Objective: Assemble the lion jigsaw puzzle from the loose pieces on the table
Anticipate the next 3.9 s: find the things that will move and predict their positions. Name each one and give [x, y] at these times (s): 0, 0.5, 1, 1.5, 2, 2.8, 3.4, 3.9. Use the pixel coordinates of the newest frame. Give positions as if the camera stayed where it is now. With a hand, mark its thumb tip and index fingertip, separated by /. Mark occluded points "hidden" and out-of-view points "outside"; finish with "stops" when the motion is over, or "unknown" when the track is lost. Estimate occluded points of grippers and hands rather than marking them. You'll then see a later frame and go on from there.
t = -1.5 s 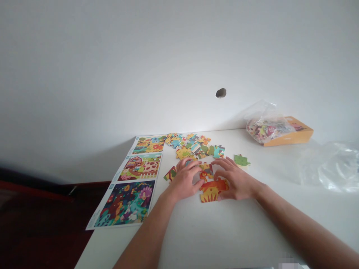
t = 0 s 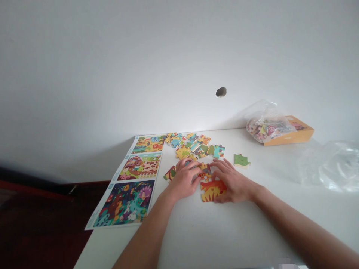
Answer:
left hand: [200, 177]/[203, 176] [200, 179]/[205, 178] [201, 181]/[205, 178] [202, 181]/[207, 181] [202, 181]/[207, 182] [200, 180]/[206, 176] stops

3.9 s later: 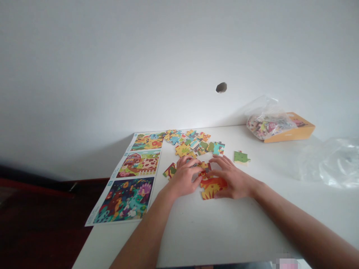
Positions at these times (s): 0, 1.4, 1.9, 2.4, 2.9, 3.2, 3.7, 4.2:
left hand: [201, 176]/[206, 173] [202, 177]/[207, 174] [202, 177]/[207, 174] [201, 176]/[209, 173] [199, 171]/[200, 166] [199, 172]/[200, 168] [198, 169]/[202, 166] [203, 169]/[205, 166]
right hand: [217, 199]/[207, 177] [216, 197]/[206, 178] [215, 204]/[205, 178] [215, 206]/[205, 178] [214, 194]/[204, 179] [213, 196]/[204, 181] [214, 197]/[206, 183] [212, 191]/[207, 184]

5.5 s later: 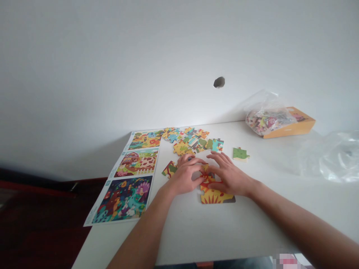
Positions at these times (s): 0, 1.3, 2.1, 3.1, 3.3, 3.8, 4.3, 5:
lioness head puzzle piece: [207, 172] [207, 173] [207, 170] [205, 172] [205, 172] [212, 163] [213, 164] [212, 170]
left hand: [203, 179]/[204, 176] [203, 182]/[208, 167] [210, 188]/[208, 162] [208, 191]/[204, 175] [207, 191]/[206, 172] [212, 181]/[207, 179] [219, 200]/[221, 196] [202, 186]/[209, 175]
right hand: [210, 185]/[206, 172] [211, 177]/[207, 167] [210, 176]/[207, 165] [210, 181]/[204, 175] [211, 181]/[205, 174] [214, 172]/[211, 160] [216, 171]/[213, 159] [218, 180]/[212, 169]

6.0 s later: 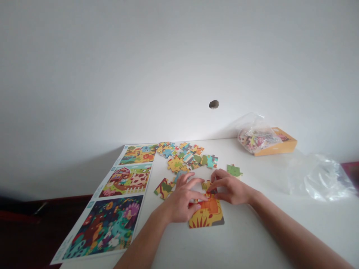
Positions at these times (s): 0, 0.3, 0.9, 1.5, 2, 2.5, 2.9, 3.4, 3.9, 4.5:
assembled lion puzzle section: [206, 214] [206, 213] [209, 219] stops
red-maned lion face puzzle piece: hidden hidden hidden hidden hidden hidden [177, 170] [179, 169] [173, 163] [188, 176]
light blue puzzle piece: [181, 178] [181, 178] [181, 178] [185, 176] [186, 176] [189, 178] [185, 172] stops
yellow-green puzzle piece: [176, 164] [176, 164] [176, 164] [176, 164] [179, 161] [188, 161] [186, 162] [184, 161] [194, 169] [194, 169]
left hand: [197, 205]/[209, 201] [198, 206]/[207, 199] [202, 214]/[211, 205] [182, 182]/[183, 172] [180, 180]/[183, 168] [184, 177]/[184, 168] [177, 173]/[176, 167] [178, 173]/[176, 171] [167, 165]/[166, 163] [183, 169]/[187, 167]
right hand: [216, 196]/[209, 192] [215, 191]/[211, 192] [216, 179]/[212, 175] [213, 192]/[207, 188] [212, 193]/[207, 191] [212, 193]/[207, 191] [212, 192]/[207, 191] [212, 192]/[207, 191] [211, 192]/[206, 191] [209, 193]/[201, 183]

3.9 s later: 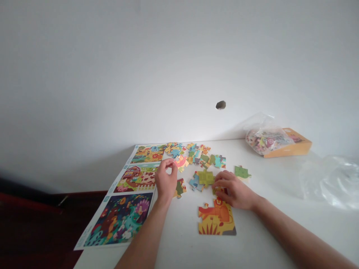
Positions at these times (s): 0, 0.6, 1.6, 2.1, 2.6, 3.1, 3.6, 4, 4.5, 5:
red-maned lion face puzzle piece: [180, 162] [195, 175] [204, 187] [204, 196] [206, 198] [207, 201] stops
left hand: [175, 165]/[174, 162] [190, 169]/[194, 166] [206, 179]/[205, 190] [206, 187]/[206, 187] [204, 187]/[206, 187] [204, 188]/[206, 190] [208, 200]/[208, 192] [207, 208]/[208, 198] [204, 201]/[210, 199] [204, 201]/[210, 200]
right hand: [218, 192]/[213, 191] [216, 193]/[208, 183] [215, 186]/[217, 189] [214, 191]/[218, 194] [215, 190]/[218, 192] [216, 191]/[219, 193] [215, 197]/[218, 195] [220, 193]/[217, 190] [218, 196]/[217, 191] [218, 196]/[218, 192]

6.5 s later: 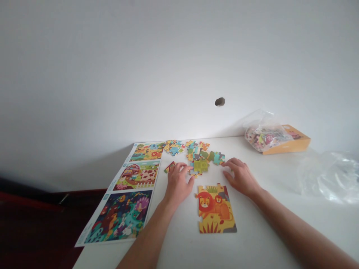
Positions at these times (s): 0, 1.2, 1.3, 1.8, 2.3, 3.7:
assembled lion puzzle section: [217, 219] [217, 219] [217, 219] [217, 219] [217, 219] [219, 210]
red-maned lion face puzzle piece: [205, 198] [205, 198] [205, 198] [205, 198] [205, 198] [209, 192]
maroon and green puzzle piece: [172, 169] [172, 169] [173, 169] [189, 170] [191, 169] [174, 164]
light blue puzzle piece: [193, 169] [207, 170] [209, 168] [212, 171] [219, 164] [222, 160]
yellow-green puzzle piece: [201, 166] [209, 158] [212, 157] [214, 157] [216, 152] [217, 151]
yellow patterned puzzle piece: hidden [208, 175] [210, 174] [212, 177] [207, 173] [191, 172]
left hand: [191, 176]/[192, 169] [194, 179]/[198, 170] [194, 179]/[196, 170] [192, 176]/[194, 168] [197, 180]/[202, 176] [186, 176]/[192, 170]
right hand: [226, 171]/[222, 166] [216, 182]/[212, 169] [216, 179]/[215, 167] [217, 177]/[218, 169] [221, 170]/[224, 166] [217, 183]/[213, 176]

